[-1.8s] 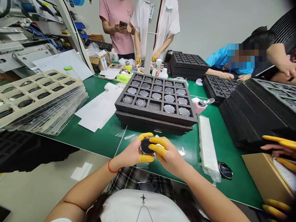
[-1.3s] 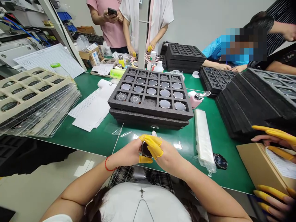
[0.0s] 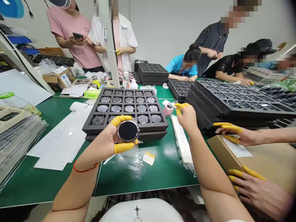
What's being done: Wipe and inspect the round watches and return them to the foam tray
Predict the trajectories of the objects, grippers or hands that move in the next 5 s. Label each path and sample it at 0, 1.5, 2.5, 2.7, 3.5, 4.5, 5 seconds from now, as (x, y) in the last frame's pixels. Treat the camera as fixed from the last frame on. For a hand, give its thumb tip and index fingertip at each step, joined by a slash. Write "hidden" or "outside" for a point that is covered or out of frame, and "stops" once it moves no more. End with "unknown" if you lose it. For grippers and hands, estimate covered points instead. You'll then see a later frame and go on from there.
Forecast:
round black watch: (128, 131) (141, 139) (140, 138) (141, 140) (135, 131) (129, 125) (131, 128)
small white wiping cloth: (173, 105) (139, 132) (152, 128) (143, 131) (139, 139) hidden hidden
left hand: (136, 143)/(132, 120) (149, 148)/(149, 132) (146, 150)/(145, 131) (147, 150)/(146, 133) (141, 141)/(138, 123) (139, 133)/(132, 118) (140, 135)/(134, 120)
right hand: (178, 109)/(175, 106) (146, 137)/(136, 130) (160, 129)/(151, 128) (152, 133)/(141, 132) (148, 143)/(137, 140) (143, 140)/(141, 124) (145, 137)/(140, 137)

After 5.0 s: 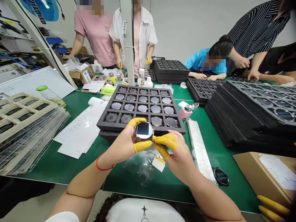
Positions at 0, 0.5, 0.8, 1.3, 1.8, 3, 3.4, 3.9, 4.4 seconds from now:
round black watch: (144, 131) (140, 124) (151, 139) (153, 143) stops
clear plastic sheet of screen films: (153, 147) (151, 142) (144, 122) (145, 125) (145, 126) (145, 125) (145, 126) (145, 126) hidden
round clear screen film: hidden hidden (162, 144) (156, 143) (154, 144) (154, 144) (154, 145) (153, 145) hidden
left hand: (153, 141)/(147, 122) (151, 131)/(144, 118) (157, 151)/(156, 131) (158, 153)/(161, 135) (158, 155)/(161, 136) (157, 155)/(161, 135) (157, 156)/(160, 135) (158, 157)/(160, 136) (158, 156)/(161, 138)
right hand: (159, 143)/(154, 142) (171, 153)/(168, 157) (170, 142)/(171, 143) (164, 139)/(161, 135) (163, 140)/(160, 134) (162, 141)/(162, 141) (162, 141)/(161, 143) (161, 142)/(162, 143) (151, 147)/(153, 134)

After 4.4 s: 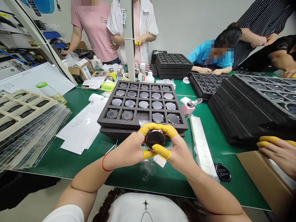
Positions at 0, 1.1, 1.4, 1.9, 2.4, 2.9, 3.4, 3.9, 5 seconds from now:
round black watch: (155, 140) (156, 139) (156, 138) (141, 115) stops
round black watch: (127, 115) (127, 115) (127, 115) (127, 115) (127, 115) (130, 112) (142, 139) (149, 148) (120, 134)
clear plastic sheet of screen films: hidden hidden hidden (62, 169) (17, 180) (88, 147) hidden hidden hidden
left hand: (160, 153)/(163, 134) (157, 149)/(159, 132) (161, 151)/(161, 129) (40, 145)/(42, 108) outside (90, 125)/(106, 133) (151, 158)/(154, 127) (158, 164)/(163, 146) (126, 152)/(130, 121)
right hand: (153, 144)/(154, 131) (151, 141)/(150, 134) (157, 132)/(152, 137) (143, 111)/(143, 108) (129, 114)/(131, 115) (134, 112)/(135, 104) (155, 147)/(142, 146) (154, 149)/(140, 145) (157, 146)/(156, 145)

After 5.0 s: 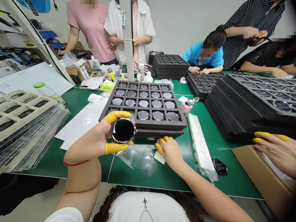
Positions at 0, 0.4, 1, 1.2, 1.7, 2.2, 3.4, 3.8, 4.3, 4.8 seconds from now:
round black watch: (123, 130) (147, 135) (150, 135) (150, 139) (150, 137) (150, 138) (144, 125) (133, 113) (140, 121) (141, 122)
small white wiping cloth: hidden (163, 134) (153, 128) (149, 131) (153, 147) (167, 126) (170, 126) (167, 114) stops
clear plastic sheet of screen films: hidden hidden hidden hidden hidden hidden hidden (141, 135) (149, 136) (151, 136)
left hand: (131, 147)/(133, 118) (152, 149)/(154, 127) (157, 147)/(157, 127) (160, 151)/(161, 134) (158, 153)/(158, 130) (157, 153)/(158, 130) (154, 137)/(149, 116) (145, 123)/(134, 104) (150, 133)/(143, 111) (150, 132)/(145, 113)
right hand: (158, 143)/(157, 142) (168, 140)/(162, 136) (161, 135)/(153, 129) (156, 136)/(146, 131) (160, 146)/(153, 151) (172, 128)/(165, 126) (174, 126)/(166, 125) (148, 139)/(144, 122) (155, 136)/(153, 119) (157, 134)/(155, 134)

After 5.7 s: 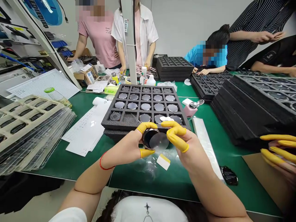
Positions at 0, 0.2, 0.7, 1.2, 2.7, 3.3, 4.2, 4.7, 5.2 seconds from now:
round black watch: (151, 138) (152, 139) (152, 141) (152, 141) (152, 141) (152, 141) (154, 142) (146, 117) (128, 118)
clear plastic sheet of screen films: hidden hidden hidden hidden hidden hidden hidden (110, 144) (88, 148)
round clear screen film: (159, 142) (155, 140) (152, 140) (152, 141) (152, 141) (152, 141) hidden hidden hidden
left hand: (157, 152)/(158, 130) (158, 150)/(160, 131) (158, 153)/(160, 133) (158, 153)/(159, 131) (156, 153)/(160, 132) (156, 153)/(161, 133) (159, 155)/(161, 134) (107, 138)/(108, 126) unknown
right hand: (166, 134)/(165, 136) (163, 134)/(161, 136) (161, 136)/(160, 138) (160, 137)/(160, 139) (160, 137)/(160, 139) (158, 137)/(160, 140) (157, 132)/(157, 144) (146, 112)/(146, 108) (130, 115)/(128, 117)

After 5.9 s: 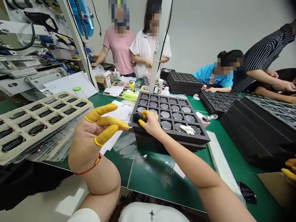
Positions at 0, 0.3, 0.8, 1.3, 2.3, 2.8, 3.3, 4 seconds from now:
round black watch: (138, 118) (170, 123) (188, 150) (191, 153) (164, 139) (176, 137) (181, 141) (183, 143)
small white wiping cloth: (187, 129) (187, 129) (187, 129) (187, 129) (187, 129) (184, 128) (178, 140) (176, 151)
clear plastic sheet of screen films: (126, 142) (151, 145) hidden hidden (172, 152) hidden hidden hidden
left hand: (118, 126)/(117, 107) (162, 139)/(163, 132) (199, 175)/(195, 139) (192, 169)/(197, 154) (171, 156)/(170, 130) (184, 149)/(179, 129) (188, 153)/(185, 133) (190, 157)/(189, 137)
right hand: (140, 120)/(140, 114) (171, 127)/(171, 122) (200, 153)/(195, 153) (196, 151)/(191, 149) (174, 165)/(169, 163) (188, 126)/(183, 126) (188, 145)/(182, 140) (188, 152)/(182, 151)

